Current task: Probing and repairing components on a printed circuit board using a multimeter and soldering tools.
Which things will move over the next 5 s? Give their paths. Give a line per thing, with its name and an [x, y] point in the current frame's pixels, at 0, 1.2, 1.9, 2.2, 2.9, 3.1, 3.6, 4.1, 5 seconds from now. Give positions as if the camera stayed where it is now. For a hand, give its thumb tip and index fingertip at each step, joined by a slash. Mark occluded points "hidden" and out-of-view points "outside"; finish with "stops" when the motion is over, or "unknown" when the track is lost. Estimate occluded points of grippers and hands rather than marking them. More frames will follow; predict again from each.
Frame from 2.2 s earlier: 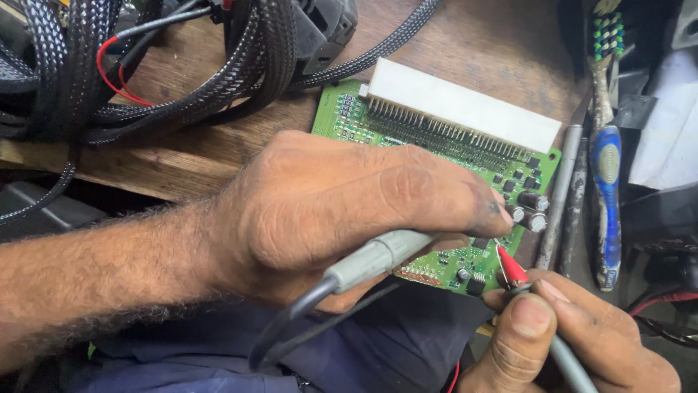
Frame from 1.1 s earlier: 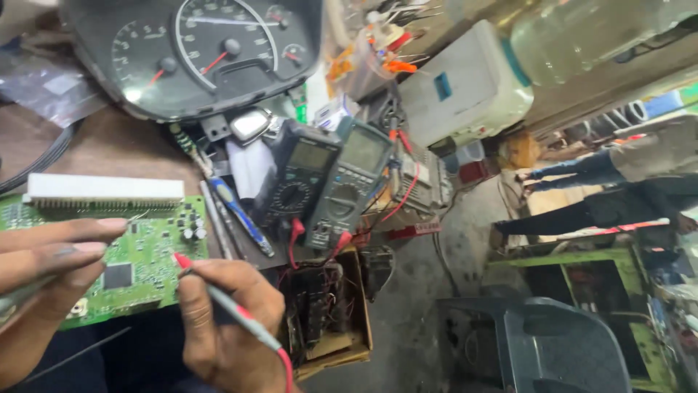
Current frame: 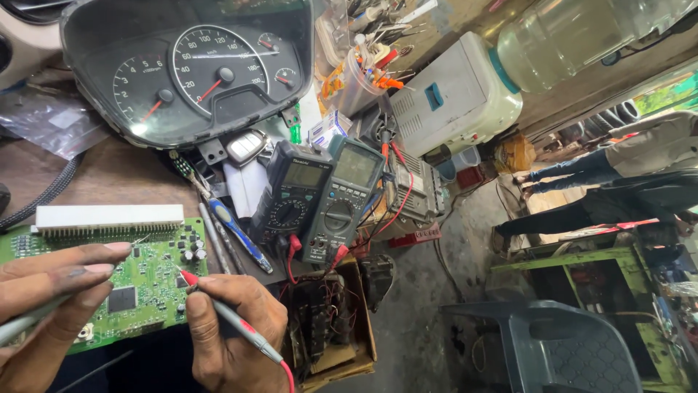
grey multimeter probe with black tip: [33, 318] [40, 361] outside outside [26, 303] [27, 300] outside [12, 273] [2, 273]
grey multimeter probe with red tip: [234, 320] [271, 348] [410, 385] outside outside [426, 373] [219, 335] [254, 313] [214, 342]
left hand: [99, 284]/[102, 266] [104, 314]/[143, 312] outside outside [19, 322]/[53, 272] outside/[25, 274] outside/[8, 252] [14, 288]/[35, 239] [35, 283]/[45, 238]
right hand: [194, 296]/[206, 283] [254, 350]/[245, 356] unknown

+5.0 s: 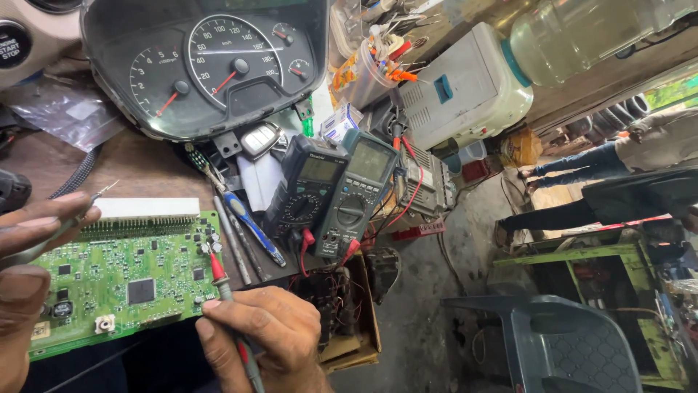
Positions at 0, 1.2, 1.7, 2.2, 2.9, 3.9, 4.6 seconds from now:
grey multimeter probe with black tip: [22, 258] hidden [24, 340] [26, 344] outside outside outside
grey multimeter probe with red tip: [237, 330] [267, 352] [263, 312] [270, 302] [320, 311] [264, 341] [271, 339]
left hand: [54, 269]/[64, 224] [66, 339]/[72, 301] [89, 328]/[57, 323] [93, 315]/[79, 301] [37, 331]/outside [8, 297]/[0, 229] [26, 301]/[37, 241]
right hand: [200, 320]/[208, 307] [196, 387]/[234, 337] [205, 312]/[243, 273] [212, 304]/[247, 266] [292, 297]/[329, 271] [246, 352]/[241, 334] [239, 322]/[247, 331]

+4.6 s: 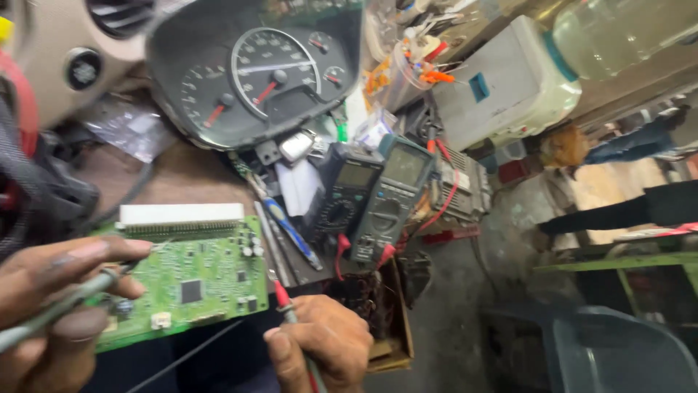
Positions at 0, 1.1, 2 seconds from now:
grey multimeter probe with black tip: [46, 317] [7, 385] outside
grey multimeter probe with red tip: [302, 349] [332, 324] [288, 338]
left hand: [87, 299]/[97, 244] [123, 351]/[85, 296] [48, 354]/[62, 316]
right hand: [272, 332]/[279, 340] [320, 320]/[336, 303] [282, 319]/[306, 290]

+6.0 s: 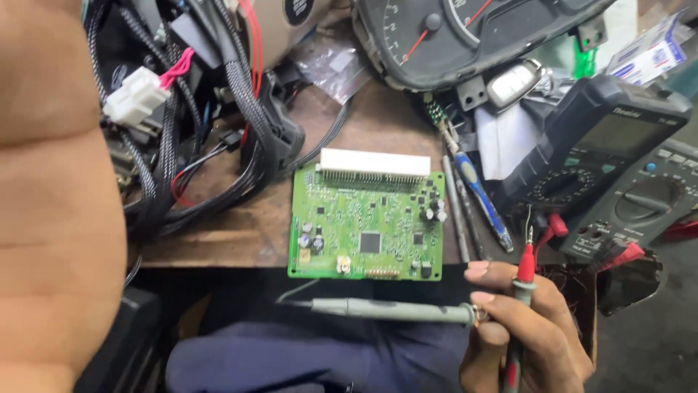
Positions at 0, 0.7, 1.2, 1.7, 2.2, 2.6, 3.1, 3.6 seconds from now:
grey multimeter probe with black tip: [401, 311] [391, 283] [342, 234] [289, 181] [291, 187] [274, 183] [279, 193] [286, 199]
grey multimeter probe with red tip: [518, 333] [485, 292] [434, 301] [488, 237] [462, 225] [469, 225] [448, 233] [433, 233]
right hand: [490, 302]/[492, 292] [458, 279]/[462, 267] [406, 310]/[407, 282] [483, 242]/[487, 211] [451, 219]/[460, 204] [450, 215]/[475, 196] [432, 221]/[438, 213] [412, 219]/[427, 215]

